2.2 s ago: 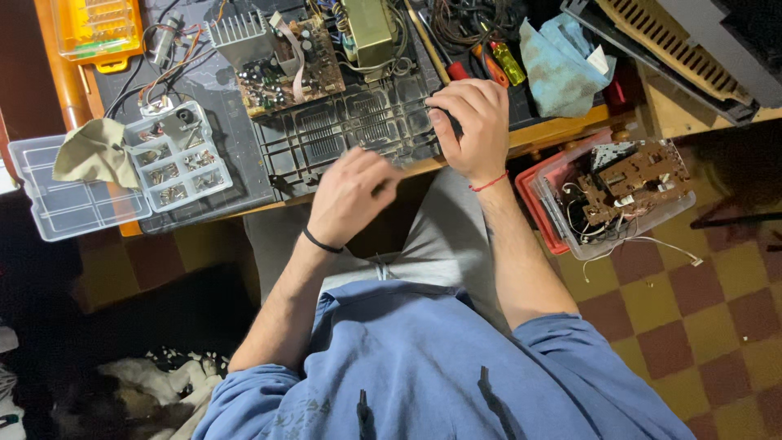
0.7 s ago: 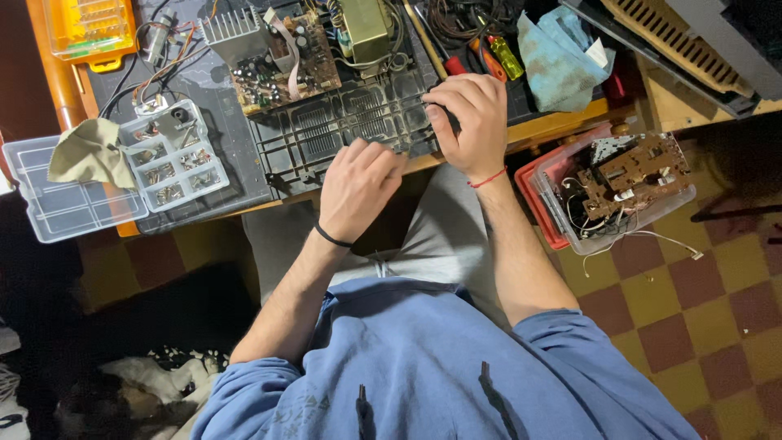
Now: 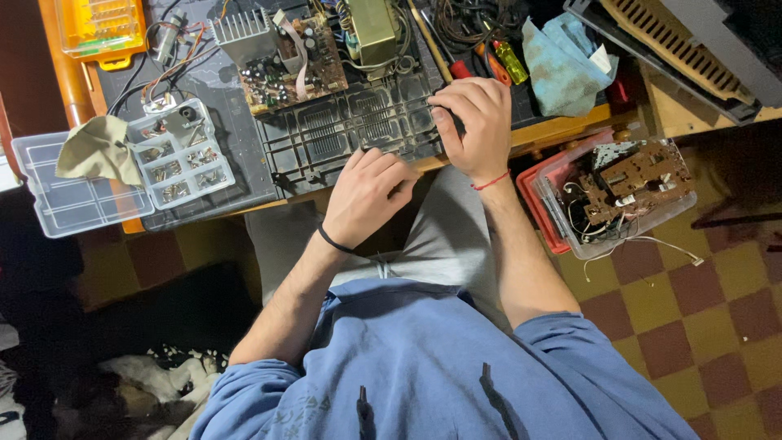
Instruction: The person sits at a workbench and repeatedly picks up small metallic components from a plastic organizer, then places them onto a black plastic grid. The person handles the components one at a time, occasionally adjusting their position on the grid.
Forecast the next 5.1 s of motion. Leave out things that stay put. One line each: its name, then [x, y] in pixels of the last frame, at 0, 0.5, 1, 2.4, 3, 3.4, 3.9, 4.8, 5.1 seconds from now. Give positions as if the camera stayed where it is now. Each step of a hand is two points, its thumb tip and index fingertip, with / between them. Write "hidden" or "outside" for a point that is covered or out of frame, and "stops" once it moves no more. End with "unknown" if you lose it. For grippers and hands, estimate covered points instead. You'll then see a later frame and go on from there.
small cotton swab with dirty tip: [418, 171] [388, 148] [396, 148] [400, 149] [387, 145] [397, 149] stops
left hand: [409, 175]/[406, 182] [379, 152]/[379, 152] [388, 148]/[386, 157] [385, 152]/[391, 155] [373, 147]/[382, 147] [387, 153]/[390, 157] [387, 155]/[388, 161] [390, 152]/[390, 156] [390, 152]/[390, 154]

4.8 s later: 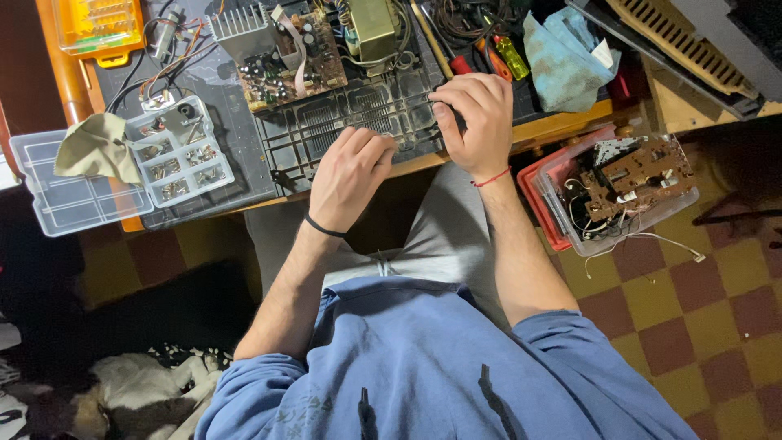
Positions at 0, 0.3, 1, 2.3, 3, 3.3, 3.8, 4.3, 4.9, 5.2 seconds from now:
small cotton swab with dirty tip: [397, 144] [397, 145] [398, 146] [397, 144] [400, 138] [402, 139] [402, 143] [412, 132] [402, 138] [397, 128]
left hand: [391, 149]/[391, 153] [390, 149]/[391, 151] [388, 149]/[390, 152] [385, 148]/[389, 152] [390, 147]/[391, 145] [393, 146]/[394, 144] [396, 147]/[393, 150] [396, 143]/[402, 138] [394, 140]/[394, 140] [387, 134]/[387, 133]

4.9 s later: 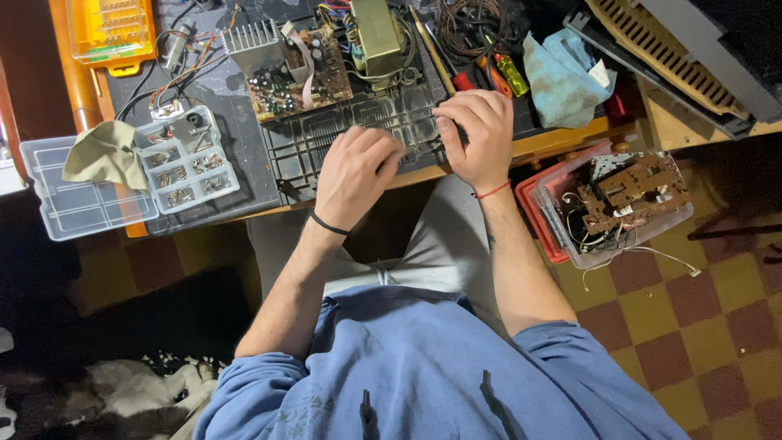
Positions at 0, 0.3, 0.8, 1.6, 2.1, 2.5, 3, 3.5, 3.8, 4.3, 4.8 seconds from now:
small cotton swab with dirty tip: [407, 150] [402, 141] [417, 155] [432, 151] [420, 162] [421, 154] [422, 154] [428, 153] [422, 155] [414, 164] [412, 162]
left hand: [399, 152]/[399, 153] [392, 146]/[393, 146] [410, 155]/[410, 154] [370, 139]/[375, 132] stops
right hand: [439, 117]/[434, 114] [433, 122]/[430, 114] [423, 151]/[425, 148] [438, 153]/[435, 156] [429, 161]/[429, 163] [433, 156]/[430, 158] [434, 155]/[431, 158] [439, 156]/[436, 155] [429, 161]/[428, 162] [421, 166]/[420, 167] [421, 166]/[420, 165]

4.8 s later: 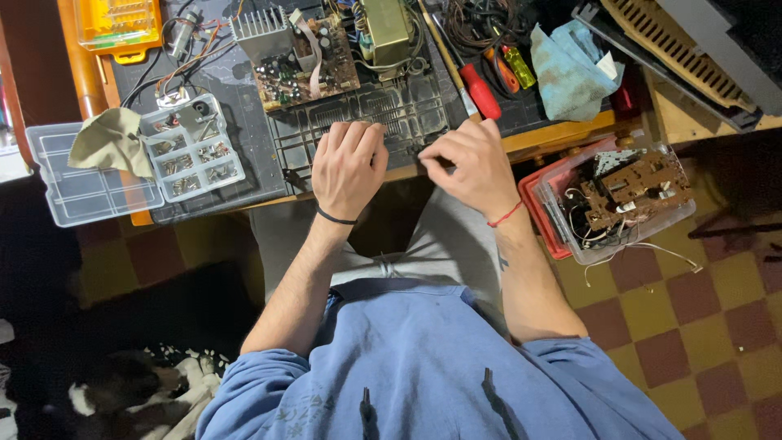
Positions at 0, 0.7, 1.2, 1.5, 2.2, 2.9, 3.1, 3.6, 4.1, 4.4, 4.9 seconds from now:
small cotton swab with dirty tip: [418, 156] [418, 159] [409, 162] [410, 166] [419, 163] [423, 152] [426, 151] [431, 148] [427, 156] [430, 152] [444, 141]
right hand: [426, 160]/[425, 160] [427, 160]/[426, 160] [420, 162]/[417, 162] [420, 163]/[419, 165] [428, 162]/[427, 162] [433, 155]/[431, 154] [436, 156]/[433, 154] [441, 152]/[439, 149] [434, 156]/[435, 155] [440, 156]/[439, 154] [456, 140]/[452, 138]

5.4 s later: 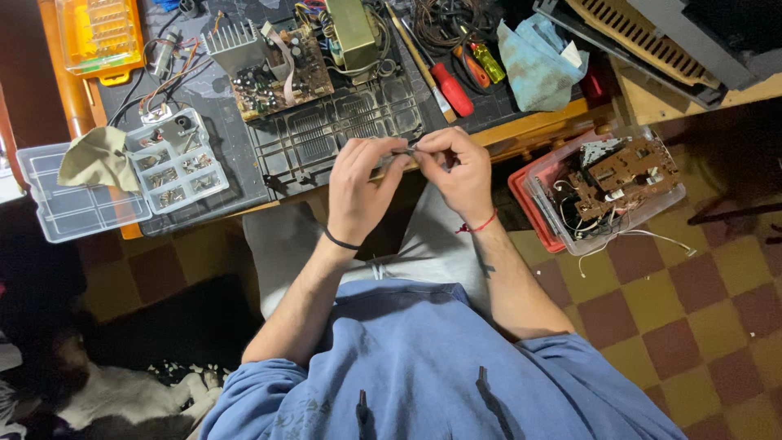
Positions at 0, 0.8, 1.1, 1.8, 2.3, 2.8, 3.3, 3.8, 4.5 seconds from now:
small cotton swab with dirty tip: [409, 150] [416, 145] [408, 147] [404, 150] [402, 147] [407, 154] [407, 156] [415, 141] [389, 144]
left hand: [402, 155]/[406, 145] [359, 130]/[358, 130] [356, 130]/[357, 127] [352, 133]/[358, 128] [352, 134]/[356, 129] [353, 134]/[359, 129] [353, 134]/[359, 128] [356, 144]/[364, 138] [390, 152]/[392, 154]
right hand: [414, 151]/[418, 148] [423, 143]/[420, 141] [415, 145]/[414, 147] [412, 150]/[410, 154] [407, 145]/[408, 146] [410, 151]/[414, 156] [411, 155]/[414, 158] [422, 140]/[423, 139] [388, 159]/[390, 155]

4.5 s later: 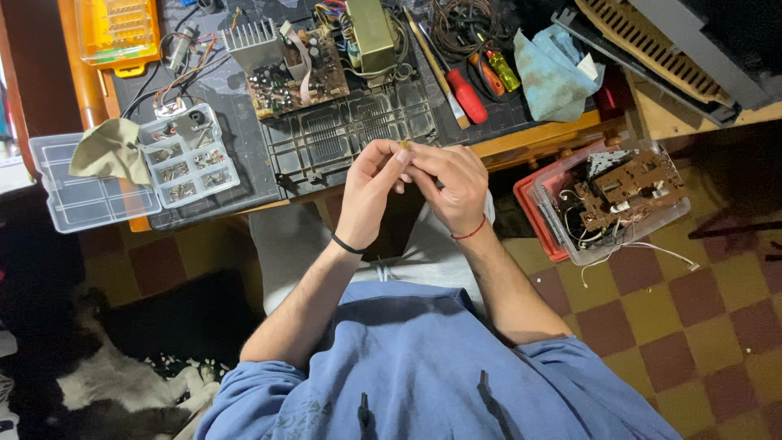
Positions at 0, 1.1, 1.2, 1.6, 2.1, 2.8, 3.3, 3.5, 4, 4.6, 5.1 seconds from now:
small cotton swab with dirty tip: [404, 147] [432, 140] [433, 137] [434, 140] [444, 149] [431, 144] [445, 155] [442, 141] [443, 142] [446, 153] [446, 149]
left hand: [404, 154]/[406, 156] [427, 146]/[429, 151] [431, 147]/[433, 148] [431, 145]/[430, 151] [437, 146]/[433, 158] [427, 143]/[421, 152] [439, 156]/[438, 161] [431, 141]/[434, 149] [433, 143]/[428, 155] [436, 156]/[436, 162] [445, 147]/[437, 159]
right hand: [404, 162]/[406, 158] [444, 103]/[434, 93] [442, 104]/[436, 94] [439, 105]/[436, 95] [442, 103]/[437, 94] stops

